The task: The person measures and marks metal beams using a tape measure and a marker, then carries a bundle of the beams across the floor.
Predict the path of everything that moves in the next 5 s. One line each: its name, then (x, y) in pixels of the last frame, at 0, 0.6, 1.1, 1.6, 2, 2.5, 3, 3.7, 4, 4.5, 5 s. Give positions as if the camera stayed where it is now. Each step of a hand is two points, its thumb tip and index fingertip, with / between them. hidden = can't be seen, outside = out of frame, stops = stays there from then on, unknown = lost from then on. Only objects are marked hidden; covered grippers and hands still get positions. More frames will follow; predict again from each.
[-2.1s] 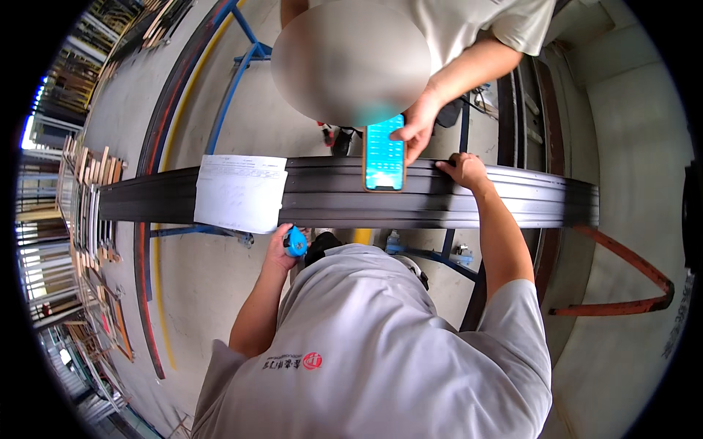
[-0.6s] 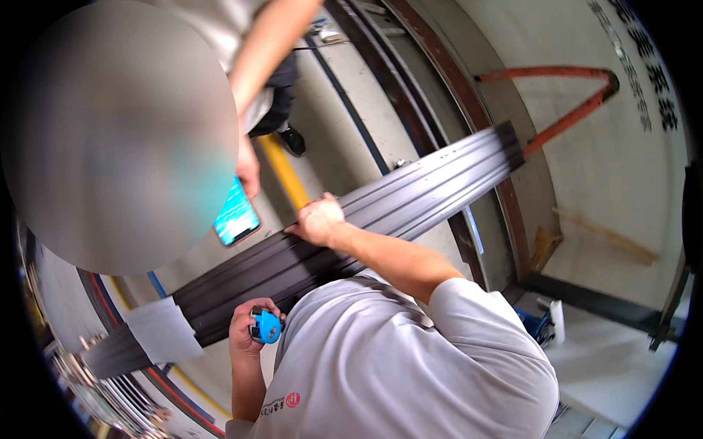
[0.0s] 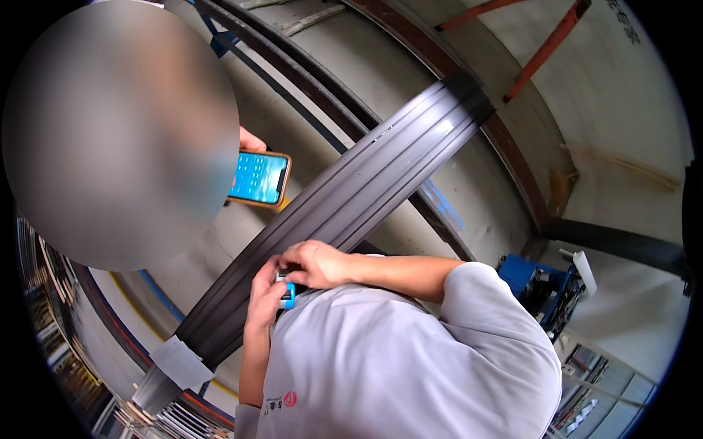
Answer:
blue tape measure: (286, 294) (282, 308) (317, 238) hidden hidden hidden hidden hidden hidden hidden (282, 279)
left hand: (285, 286)/(291, 263) (289, 289)/(287, 297) (314, 220)/(312, 221) (296, 219)/(294, 223) (304, 222)/(301, 219) (301, 220)/(295, 215) (297, 232)/(294, 231) (281, 266)/(278, 264) (285, 263)/(282, 260) (283, 256)/(279, 256) (280, 261)/(275, 260)
right hand: (290, 280)/(286, 267) (462, 110)/(458, 107) (477, 68)/(474, 66) (465, 73)/(465, 71) (466, 77)/(469, 75) (463, 71)/(466, 69) (470, 84)/(476, 91) (471, 111)/(475, 121) (460, 146)/(458, 132) (388, 187)/(385, 184) (378, 186)/(374, 186)

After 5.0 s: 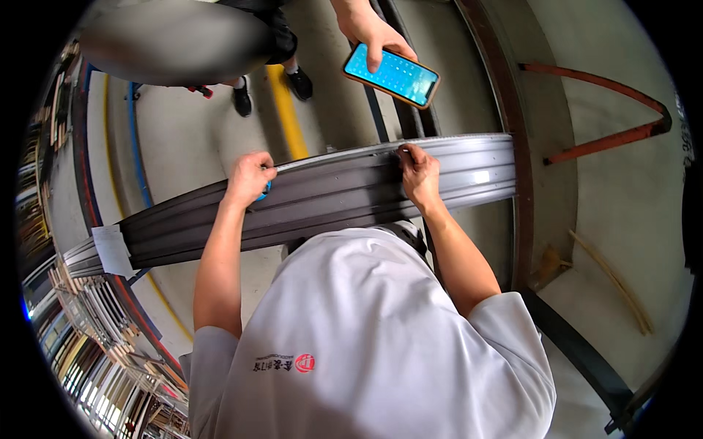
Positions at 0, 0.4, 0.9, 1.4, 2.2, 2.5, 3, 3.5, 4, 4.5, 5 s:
thin silver marking tool: (402, 151) (397, 138) (388, 116) (375, 86) (382, 83) (379, 84) (382, 109) (386, 110) (376, 105) (355, 148) (403, 160)
right hand: (404, 151)/(401, 149) (399, 156)/(393, 147) (397, 159)/(391, 148) (382, 112)/(373, 89) (387, 112)/(383, 89) (383, 108)/(380, 85) (387, 106)/(383, 80) (392, 106)/(390, 80) (381, 103)/(377, 78) (375, 169)/(361, 153) (408, 159)/(405, 153)

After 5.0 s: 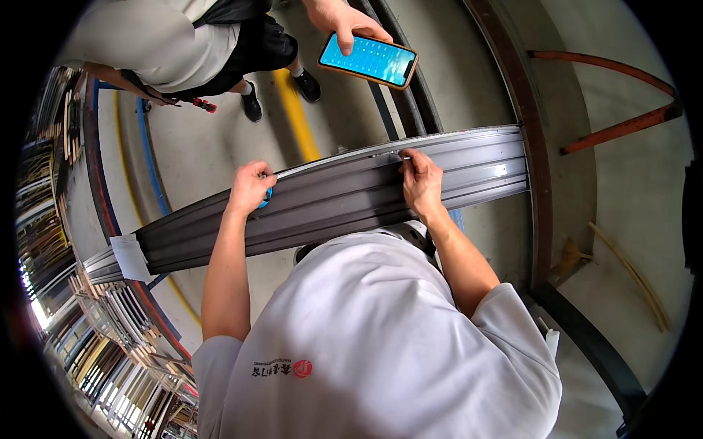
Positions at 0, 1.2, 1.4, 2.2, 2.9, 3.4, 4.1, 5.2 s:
blue tape measure: (266, 196) (264, 196) (262, 197) (255, 199) (252, 201) (249, 201) (245, 197) (243, 197)
thin silver marking tool: (404, 159) hidden hidden (472, 143) stops
left hand: (272, 178)/(267, 177) (270, 179)/(266, 178) (269, 179)/(264, 178) (258, 184)/(257, 183) (254, 186)/(251, 184) (251, 187)/(248, 186) stops
right hand: (409, 158)/(405, 152) (401, 156)/(399, 154) (432, 151)/(433, 148) (475, 142)/(472, 137) (485, 140)/(482, 134) (482, 142)/(479, 135) (484, 143)/(480, 135) (477, 144)/(476, 136)

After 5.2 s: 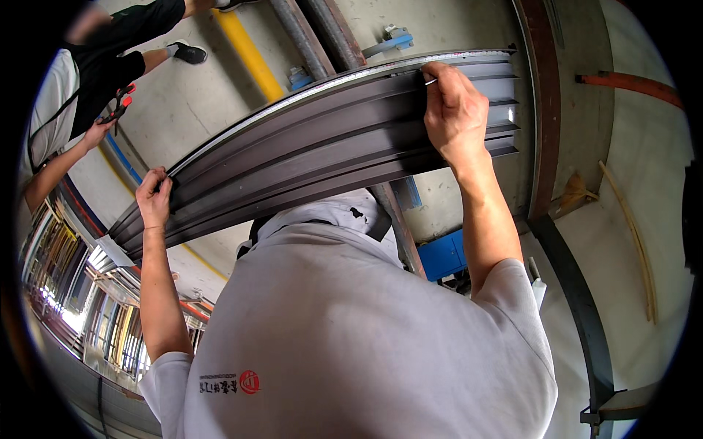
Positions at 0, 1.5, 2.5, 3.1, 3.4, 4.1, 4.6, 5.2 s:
thin silver marking tool: (431, 81) (427, 82) (421, 84) (413, 86) (414, 85) (393, 91) (361, 101) (364, 100)
right hand: (433, 81)/(427, 71) (436, 82)/(425, 71) (431, 83)/(420, 72) (423, 86)/(411, 74) (421, 84)/(410, 72) (403, 91)/(393, 78) (379, 98)/(360, 86) (380, 97)/(361, 85)

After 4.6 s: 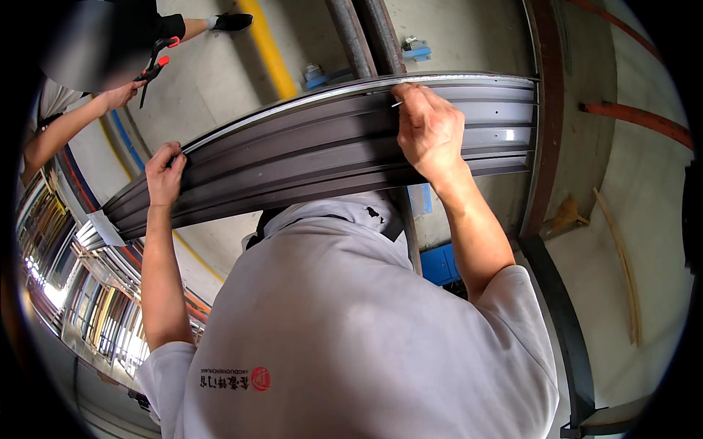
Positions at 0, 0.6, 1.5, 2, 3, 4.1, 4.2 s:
thin silver marking tool: (397, 104) (400, 104) (401, 110) (401, 109) (412, 110) (413, 91) (413, 91)
right hand: (413, 105)/(399, 91) (414, 104)/(401, 90) (410, 108)/(401, 93) (401, 112)/(403, 102) (416, 107)/(403, 100) (412, 84)/(404, 102) (417, 83)/(404, 102)

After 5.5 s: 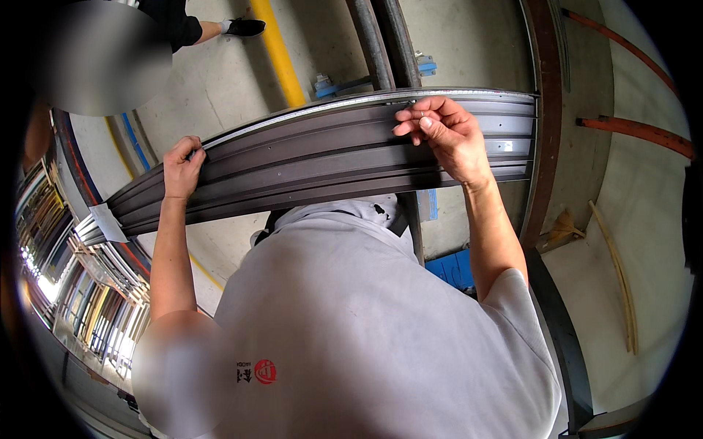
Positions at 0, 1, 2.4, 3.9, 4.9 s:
left hand: (200, 151)/(196, 149) (203, 150)/(199, 147) (208, 144)/(204, 140) (215, 139)/(214, 136) (221, 131)/(221, 128)
right hand: (427, 113)/(417, 106) (410, 107)/(430, 116) (429, 105)/(425, 105) (417, 97)/(413, 99) (414, 87)/(423, 92)

